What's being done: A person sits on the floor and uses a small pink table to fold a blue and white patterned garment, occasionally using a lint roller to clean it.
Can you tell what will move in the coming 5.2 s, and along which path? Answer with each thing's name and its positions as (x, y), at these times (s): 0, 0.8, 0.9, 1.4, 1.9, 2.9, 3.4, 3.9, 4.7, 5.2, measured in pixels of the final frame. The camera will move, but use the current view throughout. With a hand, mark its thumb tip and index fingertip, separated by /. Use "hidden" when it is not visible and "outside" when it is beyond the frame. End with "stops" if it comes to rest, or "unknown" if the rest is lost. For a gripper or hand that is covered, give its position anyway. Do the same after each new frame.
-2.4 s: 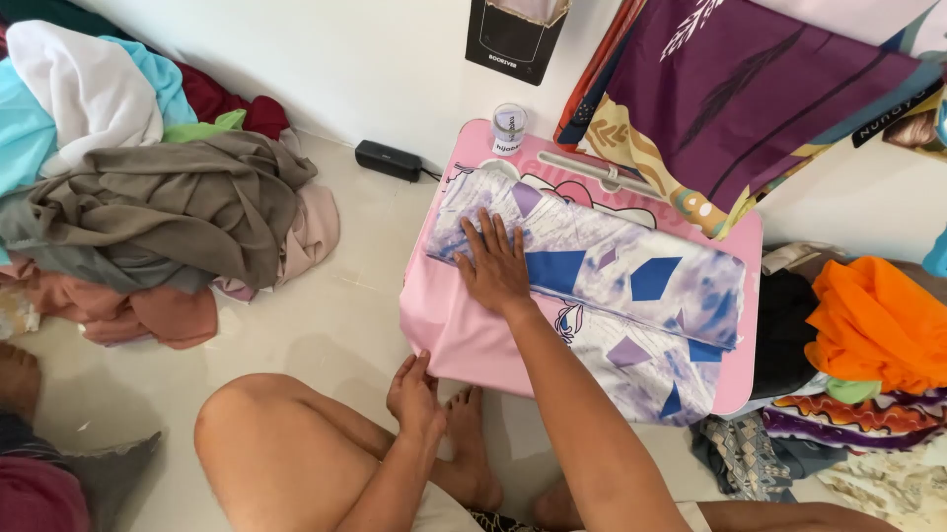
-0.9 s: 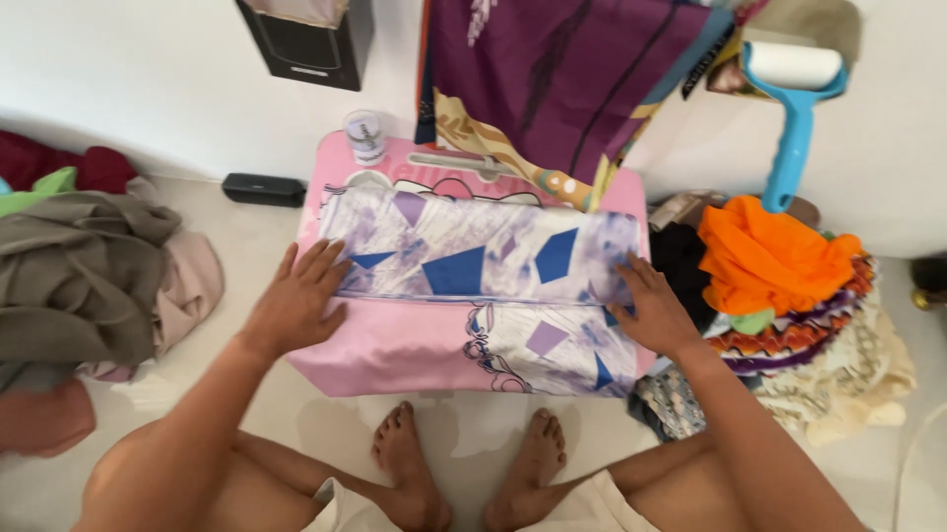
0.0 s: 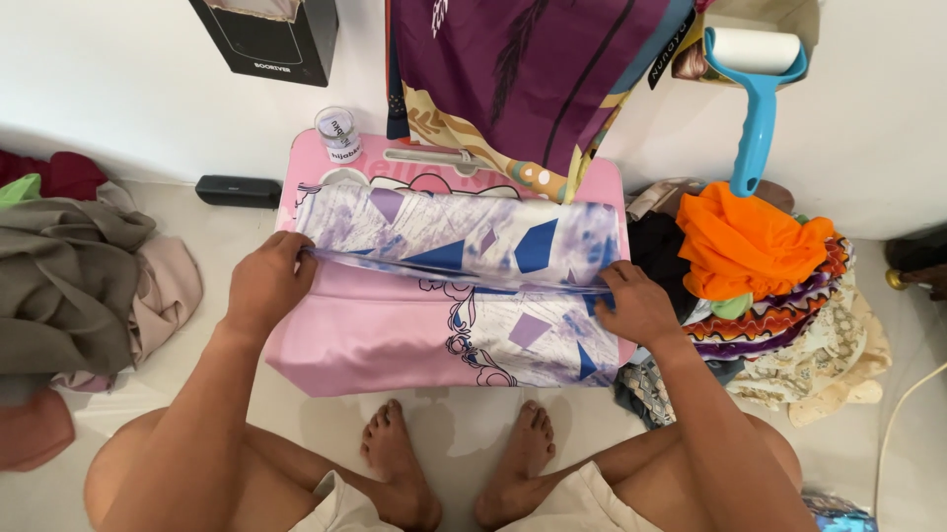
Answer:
blue, white and pink patterned cloth: (457, 281) (452, 273) (450, 272) (446, 282) (448, 293) (448, 294) (445, 289) (450, 299) stops
left hand: (305, 259)/(307, 251) (312, 213)/(319, 204) (310, 211)/(316, 202) (282, 252)/(292, 243) (290, 296)/(297, 293) (377, 236)/(351, 200) (346, 215)/(305, 190) (279, 217)/(285, 204) (308, 211)/(304, 202) (300, 208)/(301, 204)
right hand: (598, 304)/(600, 278) (522, 292)/(533, 264) (545, 288)/(545, 266) (614, 286)/(600, 270) (611, 297)/(594, 281) (526, 243)/(541, 214) (529, 244)/(565, 215) (532, 257)/(566, 225) stops

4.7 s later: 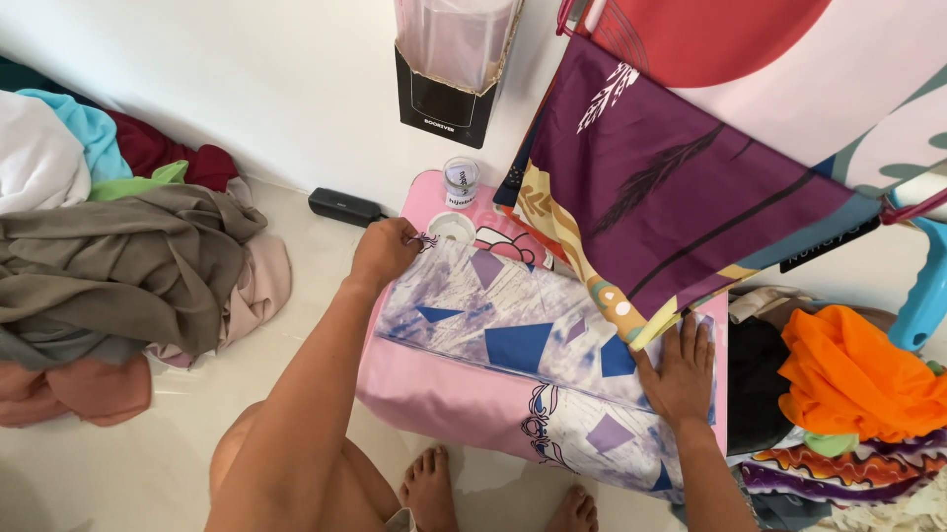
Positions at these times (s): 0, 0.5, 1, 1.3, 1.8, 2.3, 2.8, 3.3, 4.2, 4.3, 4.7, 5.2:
blue, white and pink patterned cloth: (533, 366) (531, 366) (532, 367) (532, 366) (532, 365) (532, 366) (532, 365) (531, 366) (521, 364) (518, 361) (513, 365) (529, 383)
left hand: (417, 248)/(414, 239) (409, 244)/(409, 240) (428, 240)/(411, 246) (416, 234)/(411, 247) (417, 229)/(404, 224) (427, 240)/(413, 232) (413, 236)/(403, 218) (393, 235)/(391, 214) (436, 279)/(412, 238) (427, 277)/(398, 238) (413, 282)/(388, 241) (464, 281)/(450, 228)

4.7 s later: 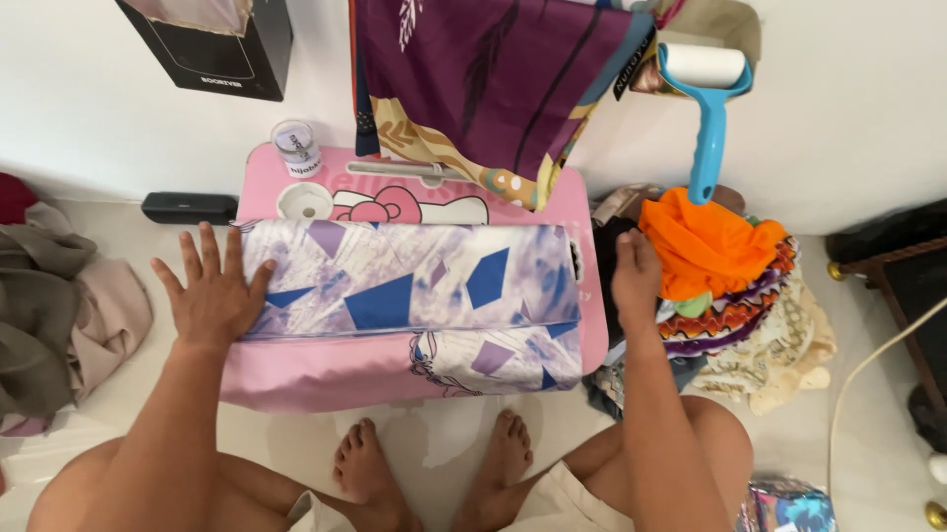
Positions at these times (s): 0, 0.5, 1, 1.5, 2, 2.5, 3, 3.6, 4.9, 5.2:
blue lint roller: (710, 106) (710, 106) (780, 60) (427, 230) (550, 241) (394, 245) (266, 238) (244, 281) (492, 230) (543, 240)
left hand: (271, 262)/(232, 227) (298, 243)/(276, 192) (332, 267)/(307, 223) (297, 276)/(281, 247) (299, 291)/(283, 270) (276, 215)/(248, 174) (207, 197)/(179, 165) (203, 209)/(178, 179) (299, 302)/(287, 276) (297, 310)/(283, 275)
right hand: (625, 238)/(632, 228) (726, 146)/(733, 141) (769, 99)/(786, 89) (446, 237)/(441, 223) (566, 247)/(562, 233) (408, 251)/(402, 231) (267, 248)/(277, 232) (249, 296)/(247, 271) (512, 243)/(507, 225) (564, 243)/(561, 228)

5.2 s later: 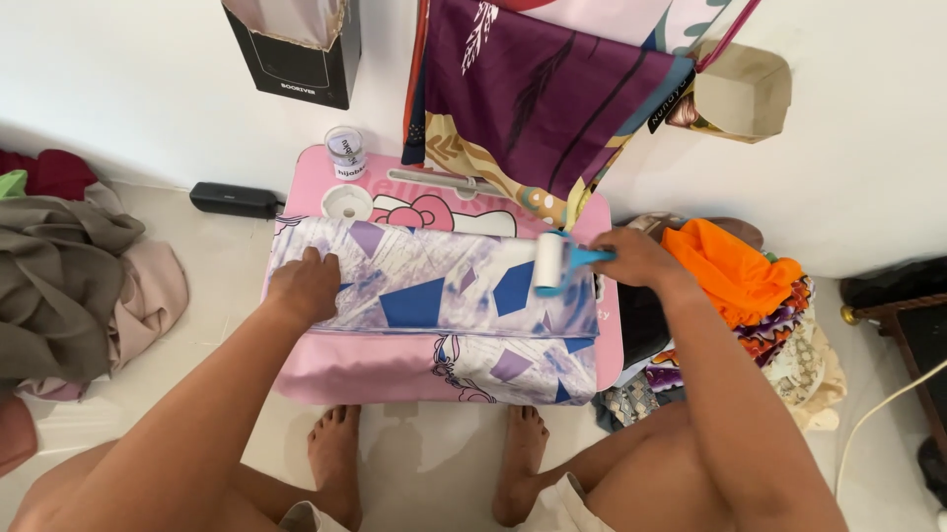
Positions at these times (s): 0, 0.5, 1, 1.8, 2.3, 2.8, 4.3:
blue lint roller: (570, 260) (514, 254) (355, 229) (308, 281) (380, 232) (571, 258) (503, 252)
left hand: (330, 308)/(321, 273) (367, 232)/(340, 199) (333, 206)/(306, 177) (306, 214)/(287, 192) (341, 245)/(342, 229) (329, 287)/(332, 261) (319, 302)/(315, 271)
right hand: (591, 265)/(588, 250) (535, 265)/(529, 247) (343, 246)/(346, 224) (324, 289)/(320, 268) (398, 244)/(395, 225) (590, 264)/(588, 248) (521, 262)/(520, 245)

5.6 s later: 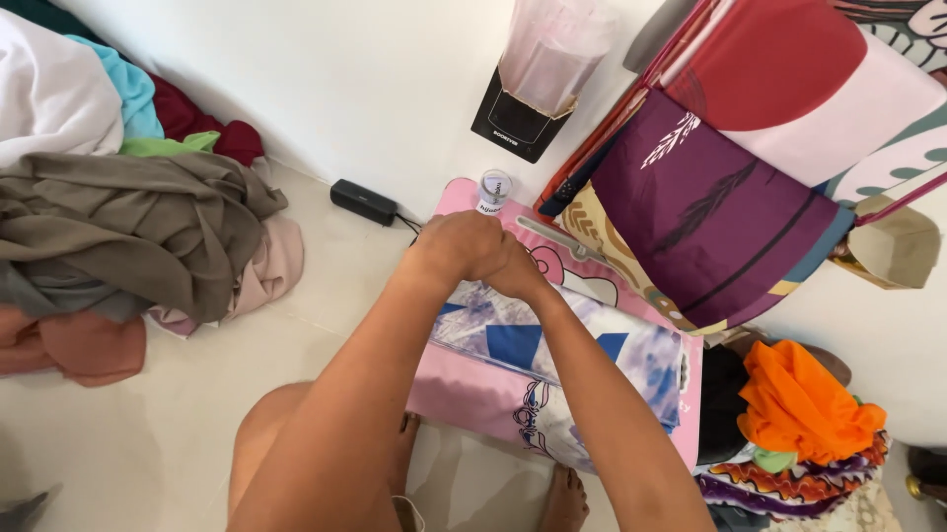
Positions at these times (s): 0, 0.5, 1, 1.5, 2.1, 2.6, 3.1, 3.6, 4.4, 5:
blue, white and pink patterned cloth: (528, 365) (528, 365) (528, 365) (527, 368) (534, 359) (529, 360) (528, 360) (522, 362) (527, 370) (556, 382)
blue lint roller: hidden (639, 348) (567, 332) (493, 299) (663, 377) (646, 335) (708, 369) (918, 300) (879, 285) (878, 289)
left hand: (505, 243)/(488, 244) (504, 241)/(497, 204) (511, 248)/(504, 207) (485, 293)/(470, 260) (453, 316)/(443, 295) (437, 319)/(432, 292) (436, 329)/(429, 292) (429, 325)/(429, 291) (438, 335)/(429, 289) (465, 335)/(449, 295)
right hand: (464, 273)/(467, 254) (657, 362)/(656, 345) (586, 349)/(586, 329) (469, 315)/(472, 301) (684, 395)/(683, 377) (669, 353)/(669, 338) (731, 386)/(727, 371) (945, 346)/(944, 330) (872, 324)/(903, 314) (719, 406)/(742, 387)

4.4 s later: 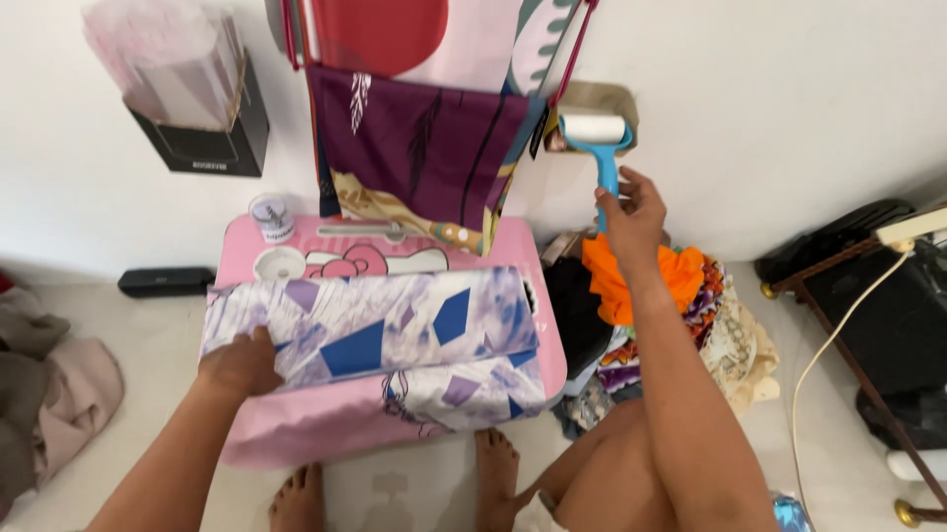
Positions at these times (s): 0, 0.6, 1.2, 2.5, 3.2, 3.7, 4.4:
blue, white and pink patterned cloth: (376, 365) (375, 367) (382, 337) (386, 346) (377, 352) (373, 337) (381, 357)
left hand: (280, 375)/(255, 336) (280, 366)/(251, 337) (320, 336)/(291, 302) (247, 442)/(235, 449) (190, 420)/(193, 421) (183, 381)/(180, 381) (190, 423)/(194, 434)
right hand: (601, 190)/(621, 171) (534, 314)/(543, 289) (475, 317)/(491, 289) (531, 400)/(548, 398) (541, 412)/(548, 372) (560, 342)/(560, 336) (568, 388)/(566, 385)

